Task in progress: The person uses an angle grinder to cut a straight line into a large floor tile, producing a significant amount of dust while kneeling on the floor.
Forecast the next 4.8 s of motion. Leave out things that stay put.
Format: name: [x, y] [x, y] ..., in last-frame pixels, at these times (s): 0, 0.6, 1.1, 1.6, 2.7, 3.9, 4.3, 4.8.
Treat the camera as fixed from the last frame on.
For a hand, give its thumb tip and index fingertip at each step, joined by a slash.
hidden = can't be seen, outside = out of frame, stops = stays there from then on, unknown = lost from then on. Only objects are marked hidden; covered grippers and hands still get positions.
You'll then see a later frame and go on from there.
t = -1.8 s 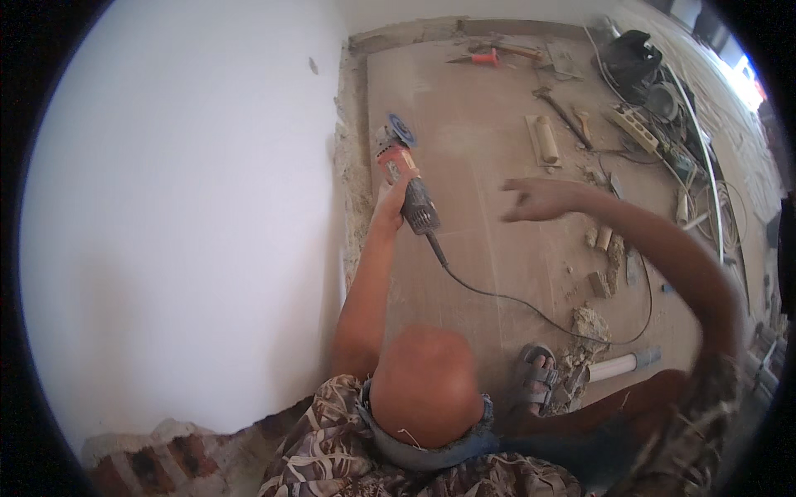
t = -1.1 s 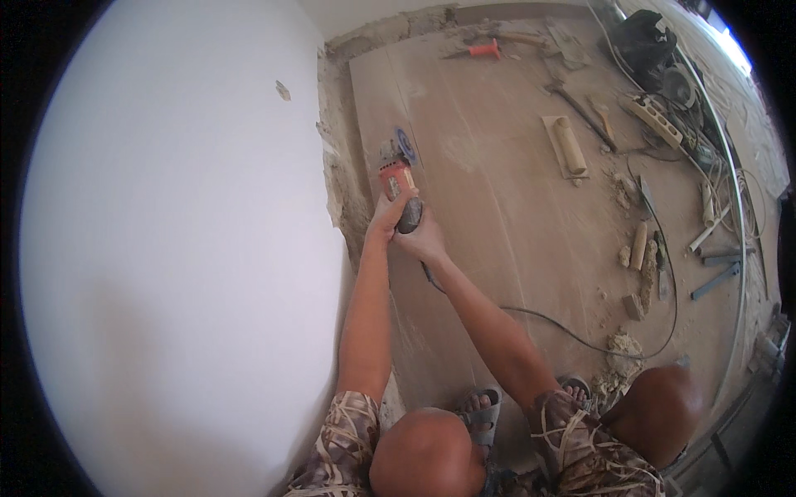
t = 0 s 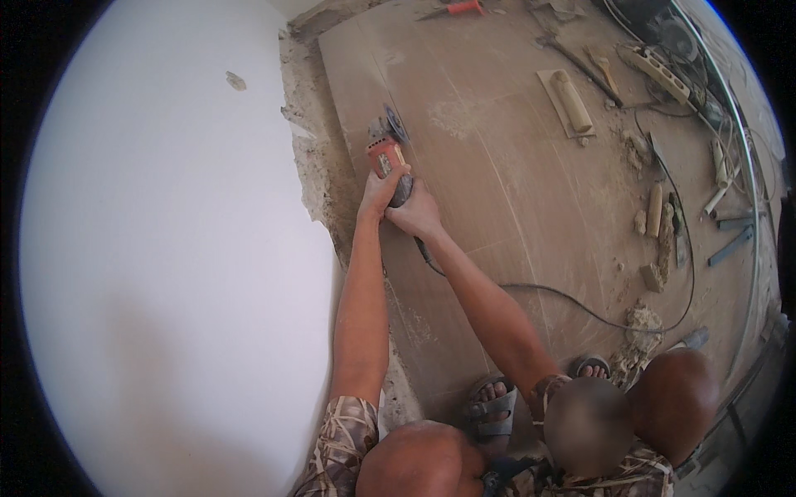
red and black angle grinder: [388, 158] [388, 156] [391, 155] [389, 155] [391, 161] [392, 171] [395, 177] [396, 181]
left hand: [407, 167]/[399, 164] [408, 165]/[400, 163] [409, 164]/[402, 165] [407, 165]/[402, 173] [409, 168]/[404, 178] [410, 180]/[405, 187] [413, 185]/[407, 191] [414, 188]/[408, 194]
right hand: [385, 210]/[413, 186] [388, 208]/[413, 184] [387, 207]/[413, 186] [385, 208]/[412, 185] [385, 213]/[413, 191] [385, 225]/[415, 202] [386, 230]/[417, 207] [388, 235]/[419, 210]

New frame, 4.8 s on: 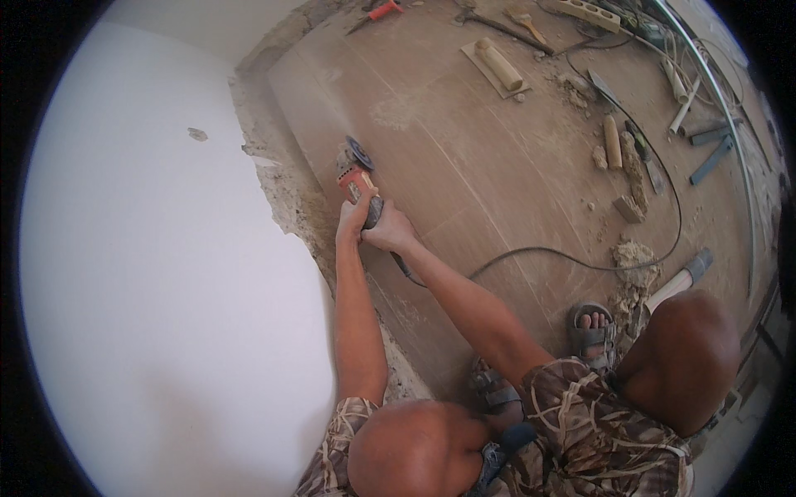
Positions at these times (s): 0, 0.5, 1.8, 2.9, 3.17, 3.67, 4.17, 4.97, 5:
red and black angle grinder: [358, 186] [360, 189] [367, 198] [371, 203] stops
left hand: [375, 188]/[374, 196] [377, 191]/[376, 198] [383, 200]/[383, 206] [387, 208]/[384, 212] [390, 209]/[388, 214] stops
right hand: [360, 236]/[386, 208] [362, 239]/[389, 211] [370, 248]/[393, 218] [373, 255]/[398, 224] [376, 257]/[400, 225] stops

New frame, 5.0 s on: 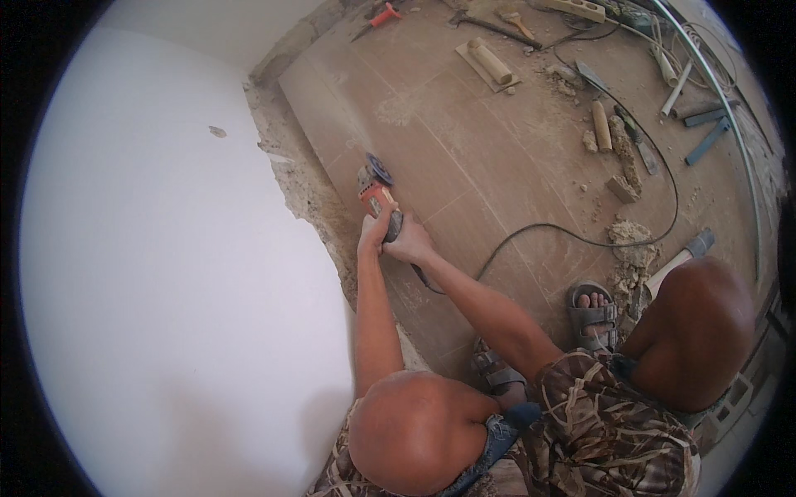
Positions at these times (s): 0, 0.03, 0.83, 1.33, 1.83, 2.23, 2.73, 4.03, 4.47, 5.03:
red and black angle grinder: [378, 200] [378, 200] [383, 205] [385, 208] [388, 212] [391, 214] [394, 218] [400, 228] [404, 230] [407, 234]
left hand: [395, 202]/[395, 210] [395, 202]/[395, 211] [399, 208]/[398, 216] [400, 212]/[399, 217] [403, 216]/[402, 220] [407, 219]/[406, 222] [412, 223]/[406, 226] [416, 230]/[413, 233] [420, 235]/[416, 237] [422, 238]/[419, 238]
right hand: [382, 248]/[405, 221] [382, 248]/[405, 221] [388, 255]/[410, 226] [389, 259]/[412, 229] [393, 261]/[414, 230] [395, 263]/[417, 233] [398, 267]/[419, 236] [404, 276]/[425, 246] [409, 280]/[430, 249] [411, 284]/[432, 253]

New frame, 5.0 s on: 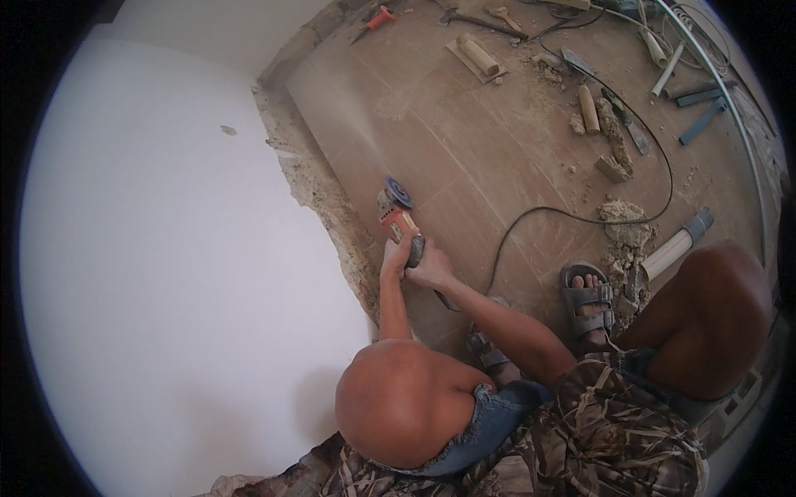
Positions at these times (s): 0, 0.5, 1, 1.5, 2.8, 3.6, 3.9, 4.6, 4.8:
red and black angle grinder: [400, 225] [401, 228] [404, 230] [385, 232] [434, 143] [405, 238] stops
left hand: [415, 228]/[414, 231] [416, 232]/[415, 237] [419, 234]/[417, 236] [401, 239]/[399, 236] [466, 150]/[452, 144] [426, 244]/[416, 238] stops
right hand: [402, 274]/[426, 245] [403, 278]/[428, 249] [407, 279]/[430, 252] [396, 282]/[416, 251] [445, 210]/[465, 177] [414, 285]/[435, 256] stops

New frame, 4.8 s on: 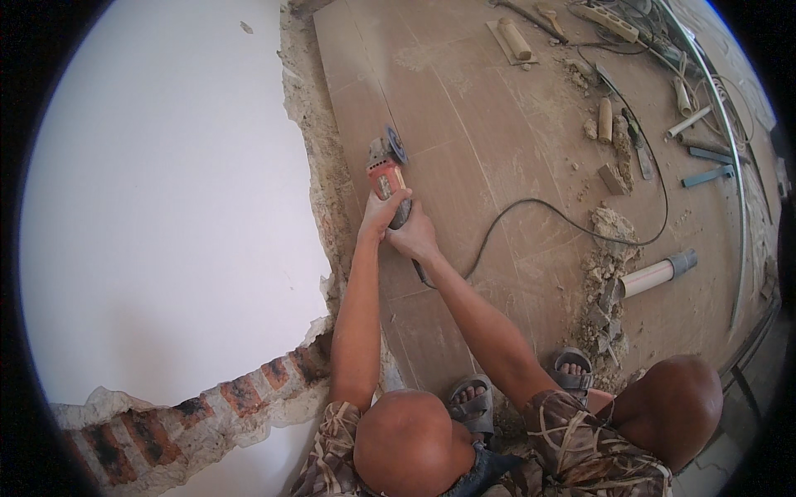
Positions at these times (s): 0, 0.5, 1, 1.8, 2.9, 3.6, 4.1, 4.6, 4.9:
red and black angle grinder: [387, 179] [386, 178] [388, 178] [391, 181] [397, 187] [401, 187] [401, 192] stops
left hand: [409, 190]/[397, 183] [407, 190]/[400, 186] [407, 190]/[400, 192] [408, 193]/[402, 198] [417, 198]/[406, 201] [423, 203]/[409, 204] [422, 207]/[407, 209] stops
right hand: [383, 229]/[411, 209] [382, 228]/[410, 207] [381, 226]/[410, 207] [383, 230]/[412, 212] [393, 234]/[416, 216] [400, 234]/[421, 218] [396, 240]/[423, 222] stops

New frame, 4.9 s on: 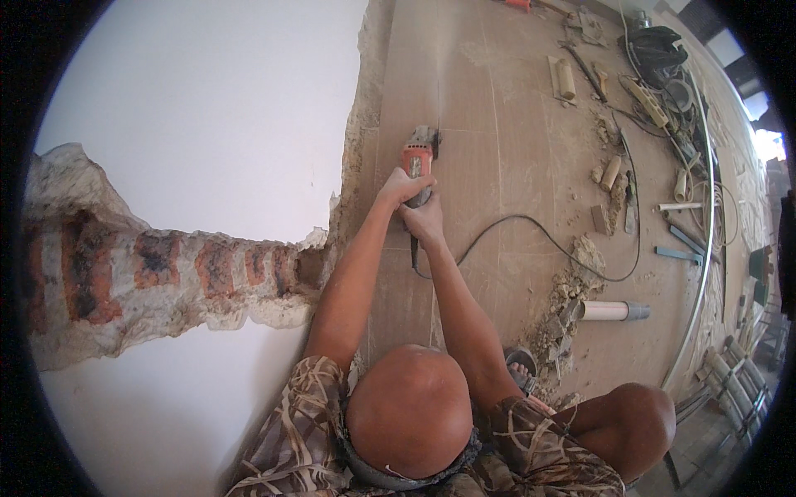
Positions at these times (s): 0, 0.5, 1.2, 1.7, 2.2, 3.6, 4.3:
red and black angle grinder: [418, 162] [417, 164] [418, 167] [416, 170] [416, 172] [423, 182] [412, 186]
left hand: [432, 181]/[412, 180] [433, 184]/[413, 183] [433, 189]/[406, 184] [431, 190]/[408, 187] [431, 191]/[410, 189] [437, 203]/[413, 197] [428, 204]/[408, 204]
right hand: [398, 202]/[422, 192] [400, 204]/[421, 196] [396, 210]/[422, 200] [396, 211]/[418, 202] [397, 214]/[421, 203] [402, 224]/[425, 211] [389, 231]/[419, 212]

